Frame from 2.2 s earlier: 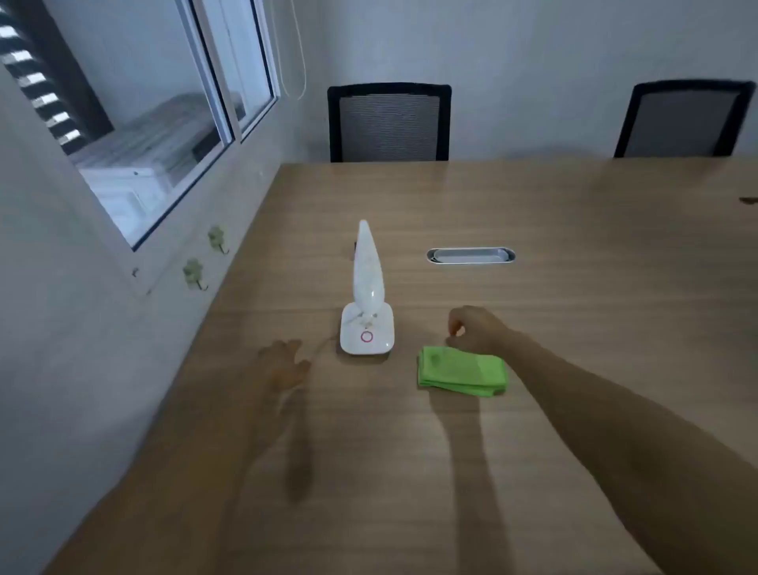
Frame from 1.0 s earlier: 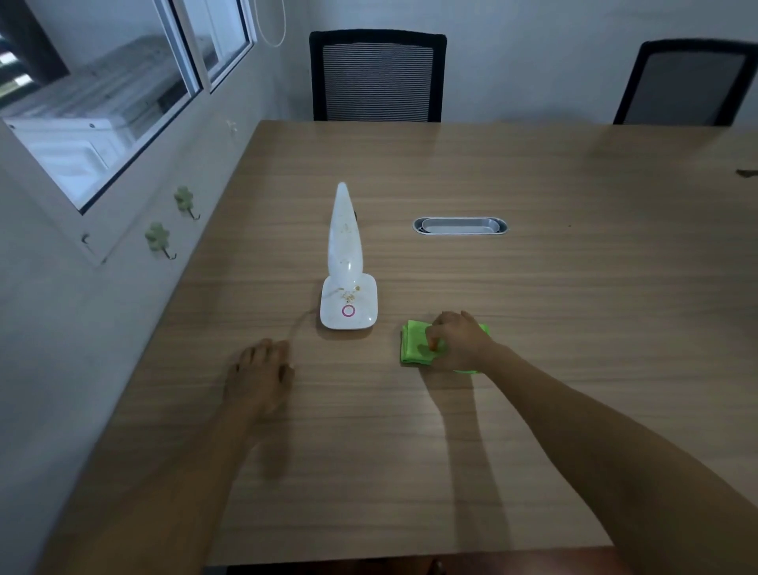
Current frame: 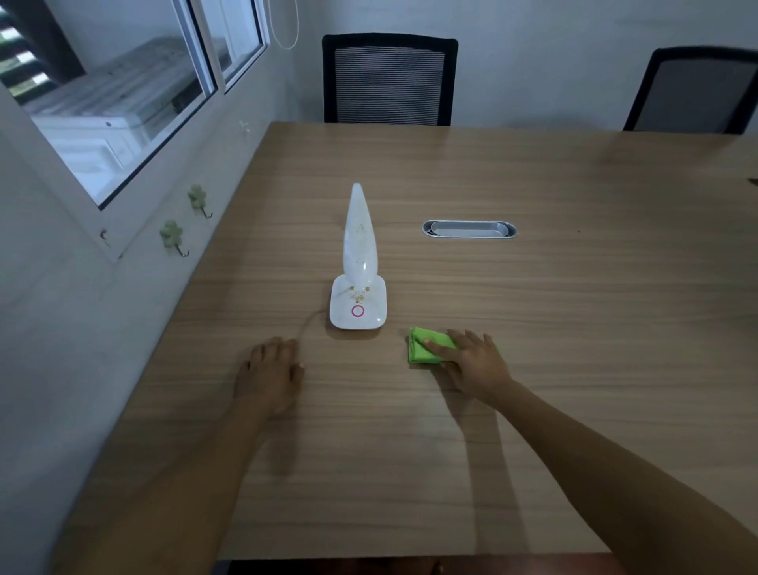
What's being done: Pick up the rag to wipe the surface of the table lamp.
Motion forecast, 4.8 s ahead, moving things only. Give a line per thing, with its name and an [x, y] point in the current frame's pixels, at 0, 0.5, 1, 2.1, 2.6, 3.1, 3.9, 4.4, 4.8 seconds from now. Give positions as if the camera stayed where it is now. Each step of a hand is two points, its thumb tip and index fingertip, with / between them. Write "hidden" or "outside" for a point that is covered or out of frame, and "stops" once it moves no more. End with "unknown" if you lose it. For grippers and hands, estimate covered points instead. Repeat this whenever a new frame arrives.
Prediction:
green cleaning rag: [441, 347] [434, 317] [416, 182] [391, 205] [378, 212] [381, 214] [393, 235] [386, 298] [381, 225]
left hand: [299, 364]/[292, 341] [339, 334]/[333, 307] [349, 327]/[340, 324] [349, 340]/[353, 328] [337, 342]/[335, 342] [341, 177]/[341, 183] [370, 184]/[373, 194] [369, 181]/[374, 196] [367, 185]/[370, 201]
right hand: [448, 372]/[436, 356] [448, 333]/[440, 304] [434, 195]/[431, 156] [408, 200]/[391, 163] [395, 230]/[374, 198] [392, 234]/[379, 167] [423, 241]/[385, 192] [411, 299]/[373, 261] [381, 226]/[357, 190]

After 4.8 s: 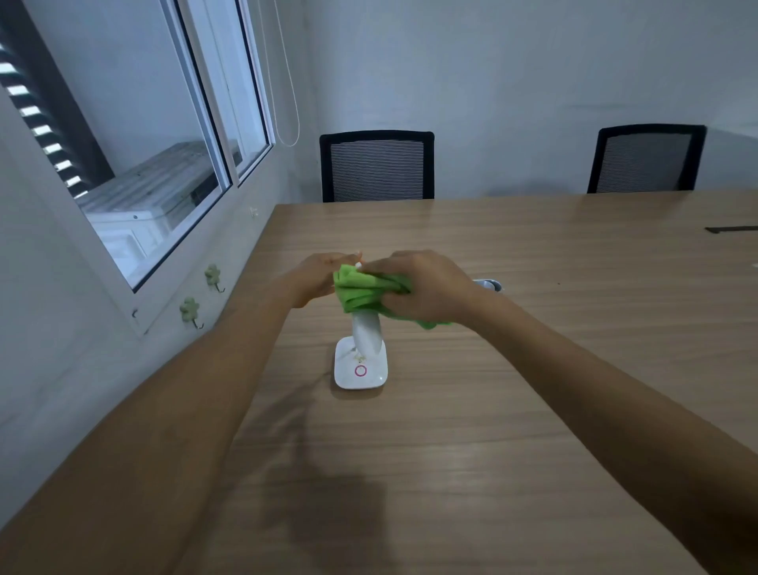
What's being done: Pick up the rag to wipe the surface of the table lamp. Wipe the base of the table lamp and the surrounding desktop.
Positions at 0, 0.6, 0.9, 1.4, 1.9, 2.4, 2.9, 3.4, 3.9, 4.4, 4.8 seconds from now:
green cleaning rag: [377, 293] [377, 279] [369, 340] [390, 299] [424, 335] [387, 370] [378, 367] [382, 380] [392, 377] [385, 370] [381, 374]
left hand: [364, 259]/[367, 272] [358, 269]/[364, 265] [363, 255]/[367, 266] [363, 257]/[366, 265] [340, 270]/[342, 277] [332, 395]/[333, 378] [332, 389]/[334, 377] [333, 390]/[334, 378] [334, 390]/[337, 373] stops
right hand: [377, 294]/[355, 265] [377, 278]/[359, 253] [386, 342]/[357, 315] [400, 305]/[380, 276] [429, 332]/[419, 304] [378, 356]/[385, 339] [391, 371]/[379, 351] [385, 383]/[380, 364] [391, 374]/[393, 355] [378, 373]/[388, 350] [374, 399]/[380, 353]

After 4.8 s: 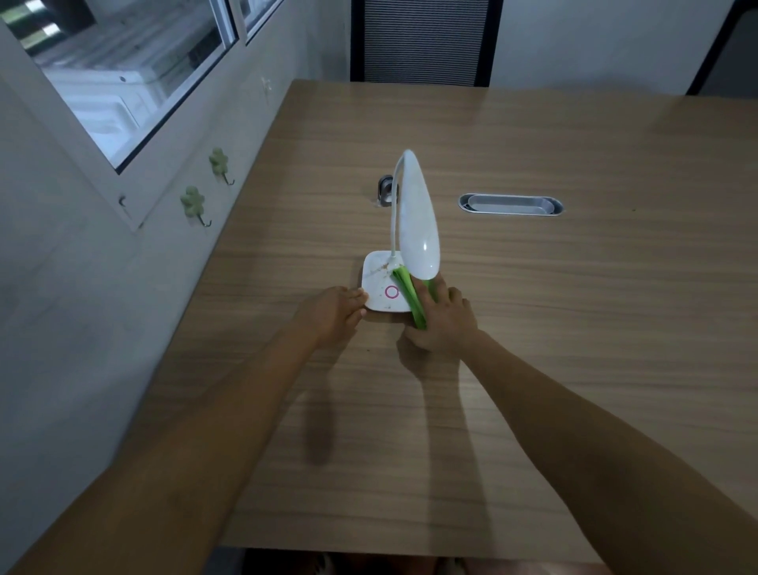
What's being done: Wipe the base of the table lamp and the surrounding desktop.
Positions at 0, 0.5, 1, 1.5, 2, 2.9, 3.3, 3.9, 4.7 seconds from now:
green cleaning rag: [415, 299] [440, 275] [411, 266] [409, 280] [377, 300] [357, 296] [338, 293] [364, 260] [385, 279]
left hand: [362, 308]/[365, 291] [362, 308]/[365, 290] [362, 308]/[363, 291] [361, 308]/[364, 296] [294, 344]/[287, 318] stops
right hand: [405, 326]/[415, 275] [440, 300]/[435, 260] [427, 282]/[423, 255] [423, 306]/[409, 271] [392, 320]/[371, 295] [373, 314]/[367, 297] [355, 302]/[352, 297] [362, 279]/[374, 264] [396, 305]/[387, 280]

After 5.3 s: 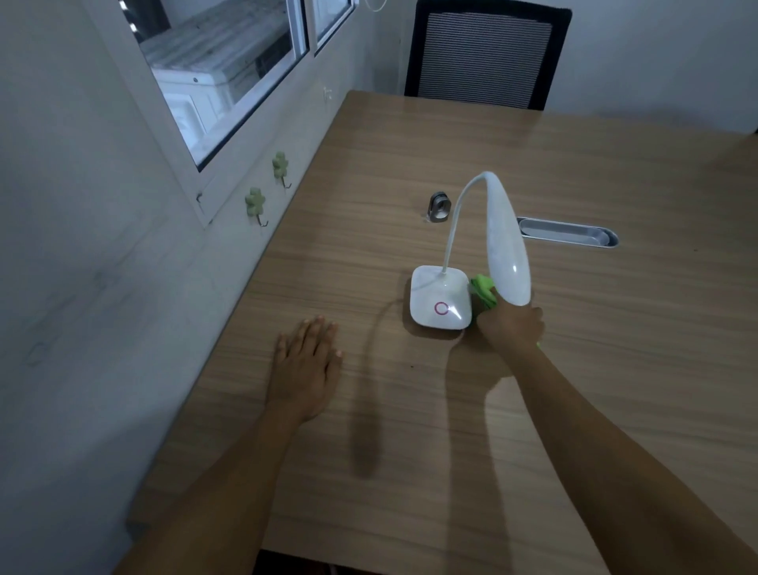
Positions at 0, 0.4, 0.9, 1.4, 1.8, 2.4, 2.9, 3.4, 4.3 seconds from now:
green cleaning rag: [484, 293] [479, 280] [420, 296] [405, 279] [416, 288] [423, 273] [395, 248] [517, 340] [533, 308]
right hand: [487, 309]/[498, 299] [467, 291]/[482, 286] [430, 325]/[435, 308] [408, 289]/[412, 285] [390, 281]/[400, 276] [402, 282]/[415, 270] [383, 271]/[393, 266] [491, 293]/[499, 295] [533, 334]/[535, 307]

